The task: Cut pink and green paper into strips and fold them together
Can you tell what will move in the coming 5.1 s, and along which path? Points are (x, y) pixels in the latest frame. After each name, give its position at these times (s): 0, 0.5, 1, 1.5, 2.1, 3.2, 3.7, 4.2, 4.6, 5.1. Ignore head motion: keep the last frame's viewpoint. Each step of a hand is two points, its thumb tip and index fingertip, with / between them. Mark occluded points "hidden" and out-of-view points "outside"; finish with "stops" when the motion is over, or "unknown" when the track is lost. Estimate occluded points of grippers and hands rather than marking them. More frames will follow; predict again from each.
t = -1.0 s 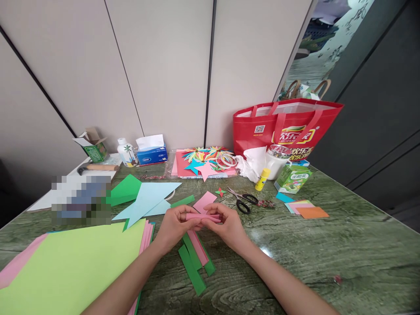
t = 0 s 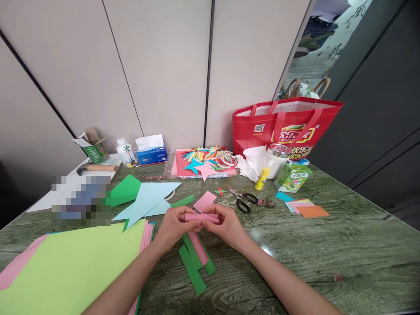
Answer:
pink paper strip: (201, 217) (196, 213) (199, 215) (199, 218) (198, 215) (211, 246) stops
pink paper strip: (205, 201) (205, 201) (205, 201) (205, 201) (205, 201) (204, 202) (197, 211) (197, 208) (200, 214) (200, 215)
left hand: (204, 223)/(199, 218) (199, 217)/(193, 214) (201, 218)/(194, 216) (203, 225)/(200, 219) (193, 216)/(189, 212) (197, 215)/(199, 216) (194, 223)/(197, 210) (192, 218)/(193, 212) (199, 215)/(198, 214) (199, 214)/(201, 212)
right hand: (204, 223)/(203, 214) (207, 217)/(209, 210) (206, 216)/(208, 212) (204, 220)/(200, 220) (205, 219)/(199, 216) (207, 222)/(207, 201) (206, 225)/(200, 206) (206, 223)/(203, 203) (209, 210)/(211, 196) (209, 213)/(210, 200)

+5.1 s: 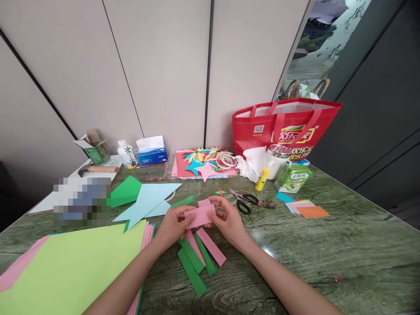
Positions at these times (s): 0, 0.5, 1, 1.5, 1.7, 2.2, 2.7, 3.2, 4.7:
left hand: (199, 215)/(201, 213) (198, 214)/(201, 215) (200, 218)/(201, 214) (201, 219)/(203, 221) (198, 215)/(200, 218) (200, 218)/(196, 204) (201, 220)/(199, 212) (201, 218)/(199, 215) (201, 217)/(198, 217)
right hand: (209, 213)/(210, 201) (201, 229)/(201, 221) (203, 220)/(204, 216) (203, 220)/(204, 218) (204, 218)/(205, 217) (203, 220)/(205, 212) (203, 220)/(202, 217) stops

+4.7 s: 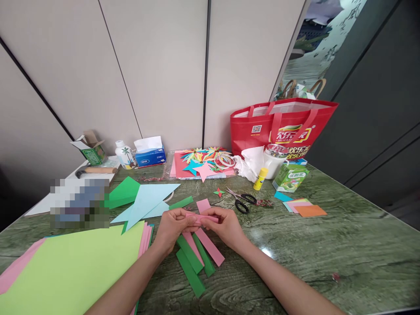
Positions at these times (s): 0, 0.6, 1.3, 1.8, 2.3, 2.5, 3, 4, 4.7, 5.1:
left hand: (199, 217)/(196, 218) (198, 216)/(195, 219) (201, 224)/(202, 223) (201, 222)/(203, 217) (201, 222)/(203, 217) (201, 222)/(203, 217) (203, 226)/(204, 218) (199, 221)/(200, 215) stops
right hand: (201, 221)/(200, 220) (200, 223)/(200, 219) (200, 227)/(202, 221) (199, 223)/(200, 221) (199, 221)/(202, 218) (200, 221)/(201, 219) (199, 222)/(202, 216) (201, 221)/(203, 211) stops

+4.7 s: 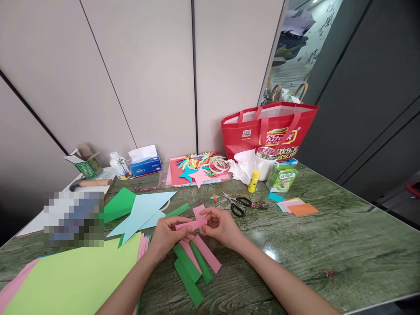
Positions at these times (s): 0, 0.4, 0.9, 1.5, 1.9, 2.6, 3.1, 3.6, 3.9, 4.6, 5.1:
pink paper strip: (192, 225) (194, 228) (191, 223) (196, 226) (197, 226) (191, 210) (202, 250) stops
pink paper strip: (199, 211) (199, 211) (199, 211) (199, 211) (199, 211) (199, 211) (202, 217) (202, 217) (189, 220) (192, 221) (191, 225)
left hand: (195, 229)/(194, 224) (198, 230)/(197, 227) (194, 225)/(191, 224) (197, 231)/(195, 224) (195, 232)/(195, 224) (184, 214)/(181, 210) (195, 227)/(197, 229) (193, 223)/(191, 214) (190, 220)/(185, 206) (195, 229)/(193, 218) (195, 226)/(192, 227)
right hand: (203, 231)/(200, 218) (203, 233)/(198, 220) (211, 220)/(206, 213) (200, 226)/(196, 227) (200, 227)/(194, 226) (209, 216)/(205, 209) (204, 228)/(202, 216) (205, 220)/(199, 212) (202, 228)/(191, 218) (200, 218)/(199, 219) (197, 226)/(196, 225)

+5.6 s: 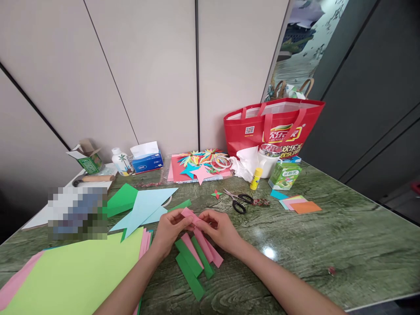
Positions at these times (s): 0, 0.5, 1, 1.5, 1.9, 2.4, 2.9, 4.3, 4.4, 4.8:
pink paper strip: (195, 219) (197, 219) (197, 219) (198, 218) (197, 219) (197, 220) (197, 220) (203, 223) (202, 224) (194, 220)
left hand: (195, 217)/(194, 218) (194, 217)/(196, 219) (194, 219)/(195, 219) (195, 221)/(196, 216) (194, 219)/(194, 218) (193, 218)/(192, 218) (193, 218)/(192, 219) (196, 222)/(195, 224) (199, 226)/(196, 224) (197, 222)/(191, 224)

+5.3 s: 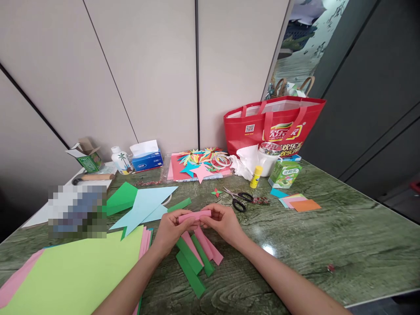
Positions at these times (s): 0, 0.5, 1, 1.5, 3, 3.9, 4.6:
pink paper strip: (195, 216) (195, 218) (189, 212) (196, 222) (198, 218) (211, 205) (183, 233)
left hand: (197, 220)/(197, 216) (197, 222)/(199, 219) (191, 214)/(190, 212) (197, 227)/(195, 221) (191, 220)/(186, 215) (177, 207)/(175, 206) (170, 211)/(173, 201)
right hand: (200, 219)/(202, 215) (203, 223)/(200, 217) (211, 206)/(212, 203) (196, 226)/(199, 220) (200, 220)/(199, 219) (210, 209)/(207, 207) (193, 295)/(178, 253)

